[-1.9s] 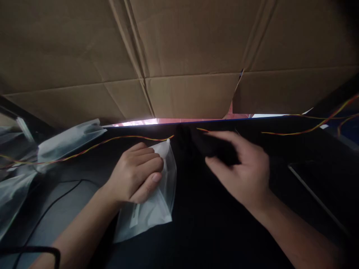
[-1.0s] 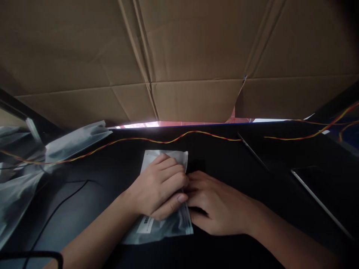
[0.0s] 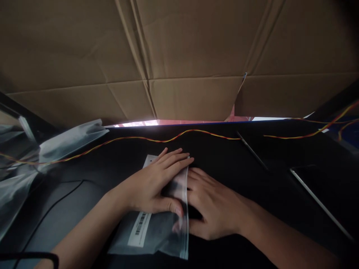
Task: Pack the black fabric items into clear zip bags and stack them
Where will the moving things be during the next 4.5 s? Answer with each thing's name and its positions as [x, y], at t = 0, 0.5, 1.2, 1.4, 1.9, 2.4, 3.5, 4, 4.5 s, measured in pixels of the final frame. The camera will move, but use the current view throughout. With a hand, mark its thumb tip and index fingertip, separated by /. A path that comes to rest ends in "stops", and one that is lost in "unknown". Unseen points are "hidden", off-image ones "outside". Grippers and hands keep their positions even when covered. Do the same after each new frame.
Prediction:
clear zip bag with barcode label: [157, 211] [159, 224] [157, 230] [152, 231] [160, 226] [168, 219] [159, 210] [119, 207] [63, 203]
black fabric item: [171, 213] [166, 226] [160, 236] [157, 238] [169, 231] [180, 216] [164, 212] hidden hidden
left hand: [185, 220]/[195, 160] [184, 206]/[194, 154] [185, 184]/[189, 161] [182, 176]/[176, 180] [181, 165]/[175, 173] [174, 154]/[170, 163] [167, 171]/[165, 147] unknown
right hand: [171, 234]/[168, 201] [173, 244]/[156, 221] outside/[143, 221] outside/[139, 233] [190, 219]/[187, 237] [188, 177]/[186, 176] [188, 211]/[211, 229] [192, 166]/[200, 185] [197, 159]/[202, 177]

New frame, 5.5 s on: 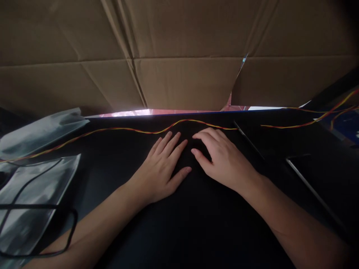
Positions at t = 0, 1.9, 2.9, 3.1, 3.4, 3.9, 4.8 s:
clear zip bag with barcode label: [36, 202] [151, 211] [152, 169] [153, 171] [167, 156] [157, 159] [166, 208]
black fabric item: [39, 198] hidden [155, 166] [154, 168] [165, 159] [157, 161] [173, 203]
left hand: [190, 168]/[187, 142] [172, 230]/[159, 257] [173, 165]/[158, 173] [168, 179]/[158, 175] [157, 192]/[148, 189] [159, 187]/[154, 202] [178, 161]/[182, 156]
right hand: [195, 150]/[190, 141] [189, 162]/[192, 138] [167, 204]/[172, 207] [176, 187]/[180, 193] [188, 170]/[191, 176] [179, 182]/[177, 191] [182, 172]/[185, 166]

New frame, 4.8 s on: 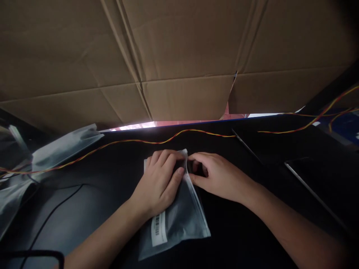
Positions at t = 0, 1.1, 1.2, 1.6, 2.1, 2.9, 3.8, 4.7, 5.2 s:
clear zip bag with barcode label: [173, 208] [88, 213] [84, 214] [69, 202] stops
black fabric item: [178, 205] [210, 162] [210, 162] [190, 166] [184, 181] [185, 184] [180, 185] [178, 200] [181, 212]
left hand: [182, 167]/[185, 163] [122, 182]/[109, 181] [113, 182]/[103, 181] [182, 180]/[167, 179] [168, 209]/[158, 190] [150, 188]/[145, 186] [158, 168]/[157, 174] [151, 219]/[163, 164] [156, 268]/[185, 172]
right hand: [186, 177]/[189, 172] [201, 163]/[209, 156] [204, 161]/[209, 157] [205, 158]/[201, 153] [204, 167]/[195, 160] [226, 196]/[219, 198] [202, 154]/[198, 151] [241, 246]/[212, 247] outside

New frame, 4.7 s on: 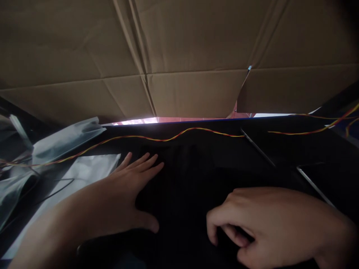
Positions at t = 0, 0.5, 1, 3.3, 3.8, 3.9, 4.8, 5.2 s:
black fabric item: [182, 202] [186, 216] [188, 212] [204, 205] [227, 200] [228, 199] [187, 209] [184, 212]
left hand: [153, 220]/[167, 162] outside/[191, 173] [149, 257]/[181, 165] [134, 204]/[154, 191] [202, 205]/[195, 187] [203, 205]/[194, 187] [184, 182]/[185, 186] [179, 174]/[188, 173]
right hand: [252, 257]/[219, 255] outside outside [268, 200]/[264, 196] [276, 202]/[282, 193] [275, 202]/[281, 194] unknown

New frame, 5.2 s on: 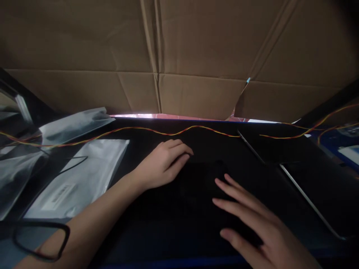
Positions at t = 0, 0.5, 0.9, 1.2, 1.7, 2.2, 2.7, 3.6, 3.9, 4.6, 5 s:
clear zip bag with barcode label: [81, 178] [81, 178] [81, 178] [81, 178] [81, 178] [81, 178] [81, 178] [112, 193] [163, 192] [161, 178] [147, 175]
black fabric item: [194, 187] [205, 185] [204, 180] [197, 180] [192, 192] [189, 192] [188, 187] [195, 193] [195, 193] [195, 193] [188, 178]
left hand: [188, 159]/[195, 159] [196, 176]/[203, 164] [197, 166]/[198, 156] [186, 149]/[192, 151] [195, 166]/[202, 160] [191, 175]/[201, 160] [185, 164]/[196, 161] [137, 169]/[127, 183] [184, 163]/[172, 176] [155, 141]/[145, 159] [164, 152]/[153, 160]
right hand: [222, 219]/[211, 198] [232, 197]/[226, 182] [231, 180]/[235, 182] [219, 179]/[216, 180] [216, 200]/[199, 185] [194, 212]/[181, 201] [184, 211]/[177, 216] [202, 146]/[198, 151] [190, 163]/[185, 166] [194, 157]/[189, 152] [195, 177]/[196, 167]

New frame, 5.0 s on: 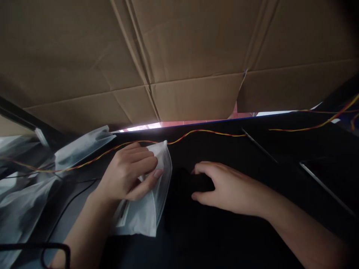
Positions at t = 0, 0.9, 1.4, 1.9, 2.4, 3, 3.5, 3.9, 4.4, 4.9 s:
clear zip bag with barcode label: [143, 194] [162, 190] [159, 189] [159, 182] [159, 181] [153, 185] [158, 191] [161, 186] [165, 194] [171, 207]
black fabric item: [191, 191] [189, 180] [184, 188] [179, 192] [178, 192] [172, 191] [170, 195] [169, 190] [171, 200] [175, 210]
left hand: [157, 170]/[145, 180] [178, 173]/[171, 184] [179, 162]/[170, 176] [181, 164]/[169, 178] [184, 176]/[168, 189] [178, 184]/[181, 160] [182, 241]/[190, 154] [168, 221]/[178, 154] [181, 241]/[192, 157] [198, 246]/[202, 160]
right hand: [195, 191]/[196, 180] [193, 171]/[193, 144] [181, 198]/[179, 185] [175, 193]/[175, 179] [179, 188]/[178, 186] [177, 201]/[167, 181] [177, 212]/[170, 210] [173, 205]/[167, 190] [170, 208]/[163, 190] [163, 216]/[157, 185]

